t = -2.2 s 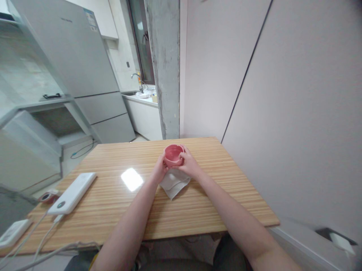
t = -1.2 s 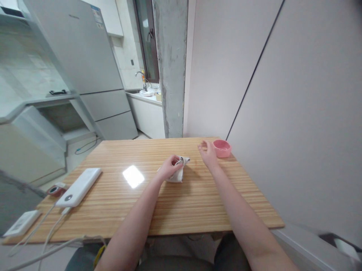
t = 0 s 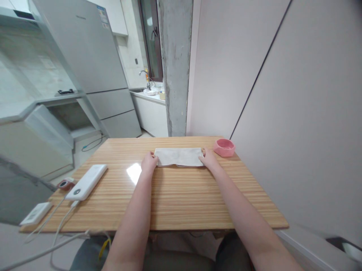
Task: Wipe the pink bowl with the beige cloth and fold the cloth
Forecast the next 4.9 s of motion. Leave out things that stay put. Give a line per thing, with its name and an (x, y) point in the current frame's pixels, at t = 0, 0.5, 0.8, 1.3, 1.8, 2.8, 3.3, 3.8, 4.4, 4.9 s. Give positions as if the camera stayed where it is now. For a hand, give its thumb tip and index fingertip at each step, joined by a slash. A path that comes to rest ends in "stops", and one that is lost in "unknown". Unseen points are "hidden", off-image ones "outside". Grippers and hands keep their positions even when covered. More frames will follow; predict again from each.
beige cloth: (179, 157) (179, 158) (179, 157) (181, 157) (180, 158) (172, 160) (171, 159) (188, 169) (233, 171) (233, 171)
left hand: (156, 157)/(154, 155) (158, 154)/(159, 156) (159, 154)/(159, 156) (159, 159)/(160, 159) (175, 160)/(174, 153) (162, 150)/(162, 147) (183, 163)/(181, 165) (173, 152)/(173, 160) (177, 158)/(172, 163) (178, 164)/(183, 163)
right hand: (200, 156)/(201, 149) (199, 160)/(199, 155) (200, 157)/(197, 151) (205, 157)/(202, 154) (188, 159)/(190, 152) (185, 163)/(187, 155) (186, 159)/(185, 152) (188, 174)/(193, 169) (190, 165)/(188, 159) (175, 158)/(170, 158)

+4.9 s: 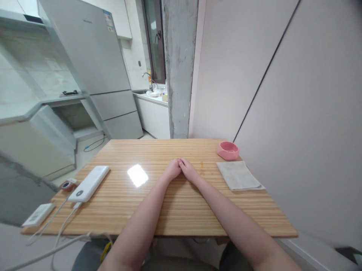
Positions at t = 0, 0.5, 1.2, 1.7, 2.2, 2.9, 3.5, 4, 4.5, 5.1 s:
pink bowl: (228, 151) (228, 151) (228, 151) (228, 151) (229, 150) (192, 151) (139, 148) (131, 153) stops
beige cloth: (239, 175) (239, 175) (239, 175) (239, 175) (239, 175) (239, 175) (239, 175) (229, 177) (185, 177) (117, 182)
left hand: (181, 166)/(186, 166) (181, 166)/(186, 166) (183, 167)/(182, 171) (185, 166)/(179, 170) (185, 167)/(179, 170) (185, 164)/(187, 152) (147, 154)/(144, 154) (138, 157)/(134, 155) (177, 174)/(173, 155) (140, 171)/(141, 164)
right hand: (179, 161)/(173, 160) (178, 161)/(173, 161) (190, 161)/(190, 156) unknown

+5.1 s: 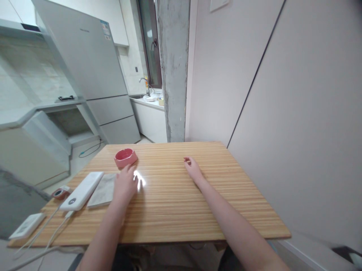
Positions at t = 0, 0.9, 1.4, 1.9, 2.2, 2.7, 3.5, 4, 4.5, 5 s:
pink bowl: (126, 158) (126, 158) (126, 158) (126, 157) (154, 151) (180, 161) (181, 160) (181, 160) (181, 160) (178, 167)
beige cloth: (106, 190) (106, 190) (106, 190) (106, 190) (106, 190) (106, 190) (117, 189) (138, 184) (178, 176) (181, 155)
left hand: (135, 176)/(136, 169) (185, 171)/(187, 166) (147, 153)/(143, 148) (135, 158)/(133, 154) (159, 158)/(161, 153) (182, 170)/(187, 164) (117, 173)/(119, 167) (135, 179)/(124, 170) (176, 164)/(178, 150) (175, 160)/(175, 159)
right hand: (185, 163)/(183, 159) (180, 162)/(179, 165) (184, 157)/(181, 161) (184, 157)/(180, 164) (190, 155)/(186, 158) (188, 156)/(184, 155) (190, 156)/(185, 156) (190, 155)/(186, 155) (181, 170)/(177, 162) (183, 166)/(180, 158)

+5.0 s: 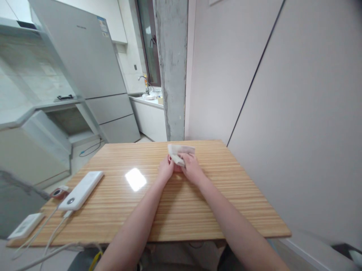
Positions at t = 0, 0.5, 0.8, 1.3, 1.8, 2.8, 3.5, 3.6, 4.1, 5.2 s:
pink bowl: (177, 166) (177, 159) (174, 154) (169, 156) stops
beige cloth: (180, 154) (182, 161) (179, 158) (177, 162) stops
left hand: (174, 158)/(174, 157) (174, 158)/(172, 153) (173, 155)/(166, 151) (169, 154)/(166, 151) (170, 155)/(166, 151) (168, 156)/(162, 149) (171, 155)/(164, 148) (171, 154)/(160, 148) (169, 154)/(160, 147) (172, 156)/(166, 149)
right hand: (182, 164)/(179, 157) (176, 170)/(176, 164) (175, 166)/(170, 158) (176, 168)/(173, 167) (175, 167)/(173, 168) (172, 168)/(169, 168) (174, 168)/(170, 166) stops

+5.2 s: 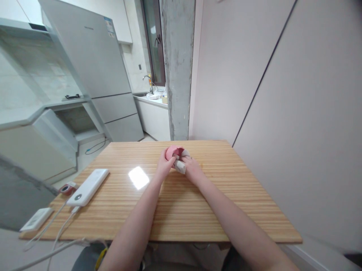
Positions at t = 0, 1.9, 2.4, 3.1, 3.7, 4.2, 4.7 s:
pink bowl: (175, 154) (173, 155) (176, 157) (181, 161) (177, 157) (182, 161) (183, 164)
beige cloth: (182, 163) (180, 155) (181, 154) (188, 154) (183, 154) (188, 153) (188, 155)
left hand: (177, 155)/(171, 148) (169, 151)/(167, 151) unknown
right hand: (180, 165)/(176, 164) (178, 166)/(178, 150) (181, 165)/(178, 152) (189, 160)/(184, 156) (186, 162)/(181, 156) (192, 159)/(187, 155) (190, 161)/(187, 157)

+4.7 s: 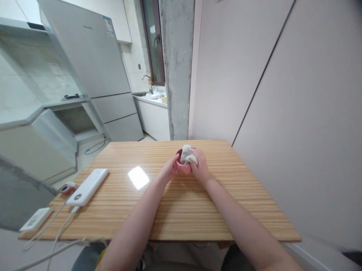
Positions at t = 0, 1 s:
left hand: (180, 154)/(184, 153) (171, 151)/(176, 150)

